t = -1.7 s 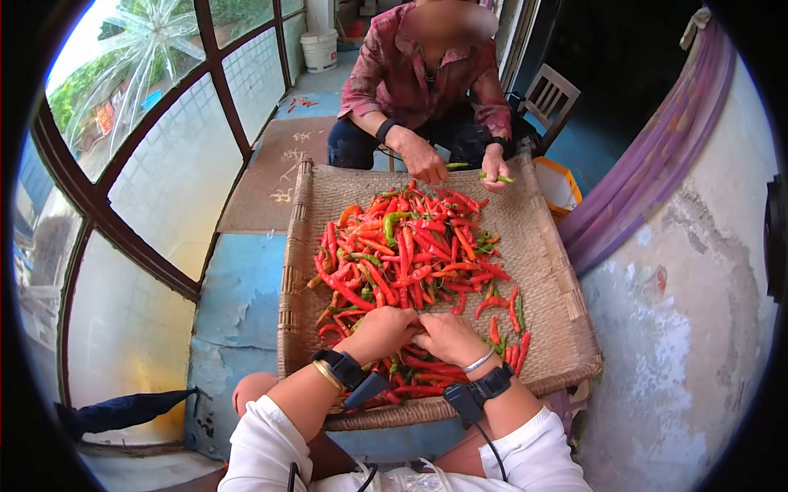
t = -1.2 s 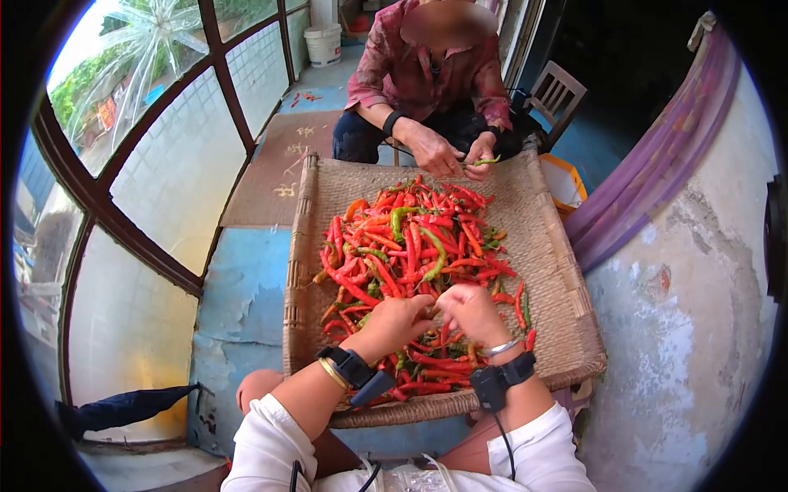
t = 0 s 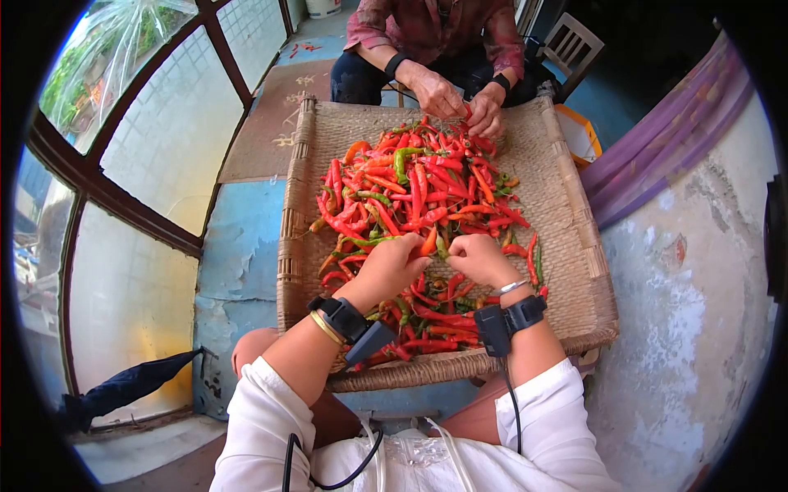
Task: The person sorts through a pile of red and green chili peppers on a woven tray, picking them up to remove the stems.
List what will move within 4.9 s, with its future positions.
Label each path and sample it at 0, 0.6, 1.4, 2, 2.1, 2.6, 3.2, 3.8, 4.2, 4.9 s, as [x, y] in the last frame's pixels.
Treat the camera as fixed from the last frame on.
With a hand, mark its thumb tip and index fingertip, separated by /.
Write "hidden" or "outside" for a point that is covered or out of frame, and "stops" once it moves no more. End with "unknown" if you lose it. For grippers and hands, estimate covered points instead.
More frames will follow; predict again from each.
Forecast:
slender green chili pepper: hidden hidden hidden [411, 256] [416, 250] [470, 191] [507, 207] stops
red chili pepper: hidden hidden hidden hidden hidden [421, 268] [422, 268] [507, 181] [507, 190] hidden
red chili pepper: hidden hidden hidden hidden hidden hidden hidden hidden [429, 271] [506, 180]
left hand: [427, 261]/[420, 249] [435, 266]/[429, 261] [398, 262]/[393, 237] [406, 268]/[411, 252] [414, 264]/[418, 242] [414, 259]/[414, 247] [403, 276]/[414, 261] [421, 279]/[419, 268] [423, 270]/[424, 263] [421, 257]/[422, 250]
right hand: [450, 261]/[455, 257] [444, 239]/[437, 234] [456, 232]/[448, 228] [425, 256]/[425, 249] [425, 258]/[422, 253] [506, 196]/[497, 197] [426, 274]/[426, 264] [493, 211]/[500, 196] [440, 254]/[438, 240] [511, 201]/[504, 197]

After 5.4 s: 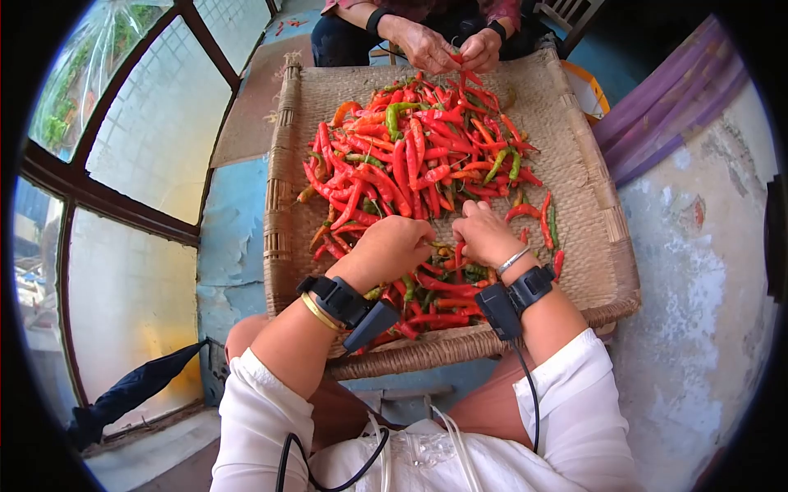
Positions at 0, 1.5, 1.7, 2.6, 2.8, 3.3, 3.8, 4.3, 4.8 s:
long red chili pepper: hidden hidden hidden [442, 180] [524, 123] hidden hidden hidden hidden
plump light green chili pepper: hidden [417, 175] [417, 175] [417, 175] [405, 184] [426, 184] [523, 104] [522, 118] [522, 118]
thick red chili pepper: hidden hidden hidden hidden hidden hidden hidden [435, 214] [484, 177]
left hand: [427, 249]/[426, 239] [419, 235]/[438, 202] [456, 228]/[454, 195] [406, 170]/[410, 166] [407, 200]/[400, 181] [412, 207]/[412, 194] [429, 236]/[414, 232] [422, 239]/[412, 234] [422, 223]/[422, 210]
right hand: [470, 242]/[462, 240] [490, 194]/[485, 184] [472, 212]/[465, 205] [443, 208]/[445, 213] [538, 134]/[525, 134] [448, 180]/[439, 196] [542, 135]/[528, 133] [447, 192]/[454, 211] [509, 148]/[503, 161]

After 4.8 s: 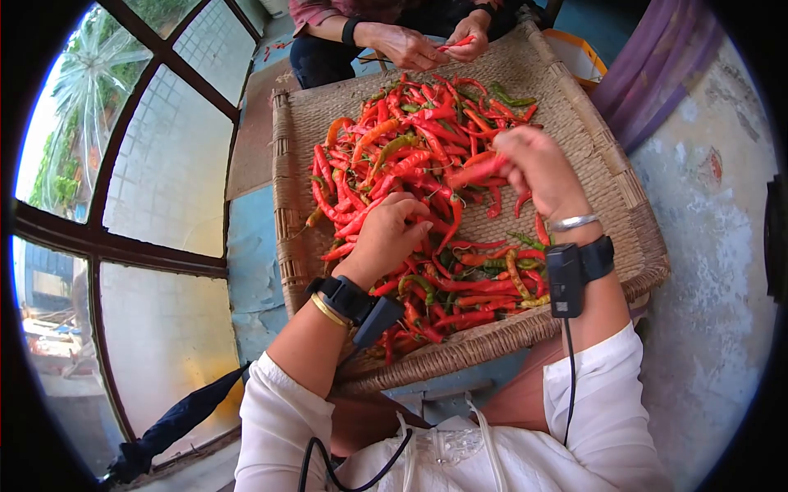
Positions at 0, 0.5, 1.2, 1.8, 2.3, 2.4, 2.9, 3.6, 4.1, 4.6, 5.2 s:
curved orange-red chili pepper: hidden hidden [432, 206] [433, 220] [443, 221] [459, 184] [465, 174] hidden hidden hidden hidden
yellow-green chili pepper: [389, 153] [389, 153] [389, 153] [389, 153] [389, 153] [389, 153] [389, 153] [399, 169] [434, 187] [453, 168] [501, 153]
tapered red chili pepper: hidden hidden hidden hidden hidden hidden hidden hidden [436, 211] [460, 194] hidden
left hand: [427, 228]/[425, 214] [432, 232]/[431, 218] [440, 218]/[438, 202] [441, 234]/[437, 212] [445, 235]/[439, 216] [439, 235]/[437, 215] [443, 227]/[441, 232] [393, 206]/[385, 177] [429, 227]/[425, 215] [438, 243]/[436, 235] [418, 250]/[416, 233]
right hand: [498, 136]/[495, 150] [450, 208]/[445, 193] [441, 187]/[437, 181] [444, 202]/[433, 192] [447, 201]/[448, 202] [472, 156]/[468, 158] [433, 214]/[432, 213] [455, 177]/[446, 175] [443, 192]/[439, 195] [468, 166]/[463, 169] [466, 188]/[465, 193]

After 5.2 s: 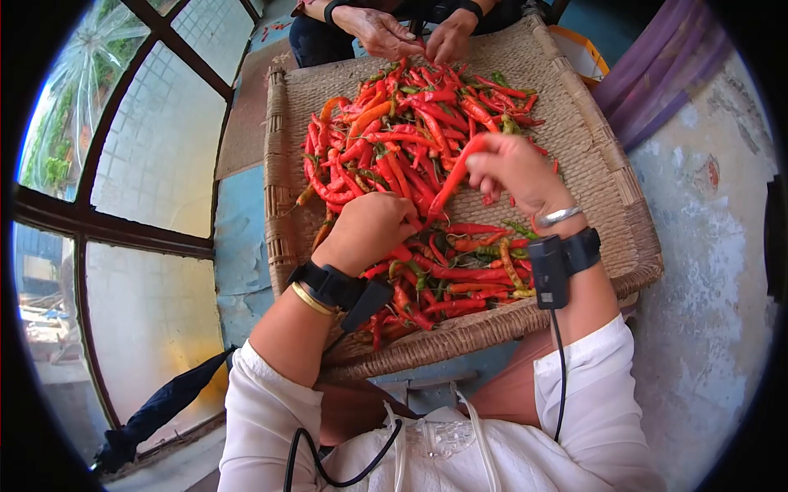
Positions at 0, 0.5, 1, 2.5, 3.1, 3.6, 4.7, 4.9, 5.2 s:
wrinkled red chili pepper: hidden [402, 230] [442, 153] hidden hidden hidden hidden hidden hidden
red chili pepper: hidden hidden hidden hidden [421, 193] [507, 88] [529, 110] stops
left hand: [411, 233]/[410, 215] [381, 239]/[384, 222] [382, 206]/[384, 191] [402, 238]/[397, 224] [425, 213]/[414, 200] [421, 229]/[419, 211] [408, 204]/[415, 182] [401, 201]/[405, 180] [408, 201]/[416, 179]
right hand: [465, 172]/[464, 177] [431, 189]/[430, 192] [478, 162]/[474, 164] [513, 120]/[504, 123] [423, 190]/[423, 189] [477, 149]/[477, 165] [452, 180]/[451, 185] [436, 216]/[443, 215] [433, 207]/[447, 210]

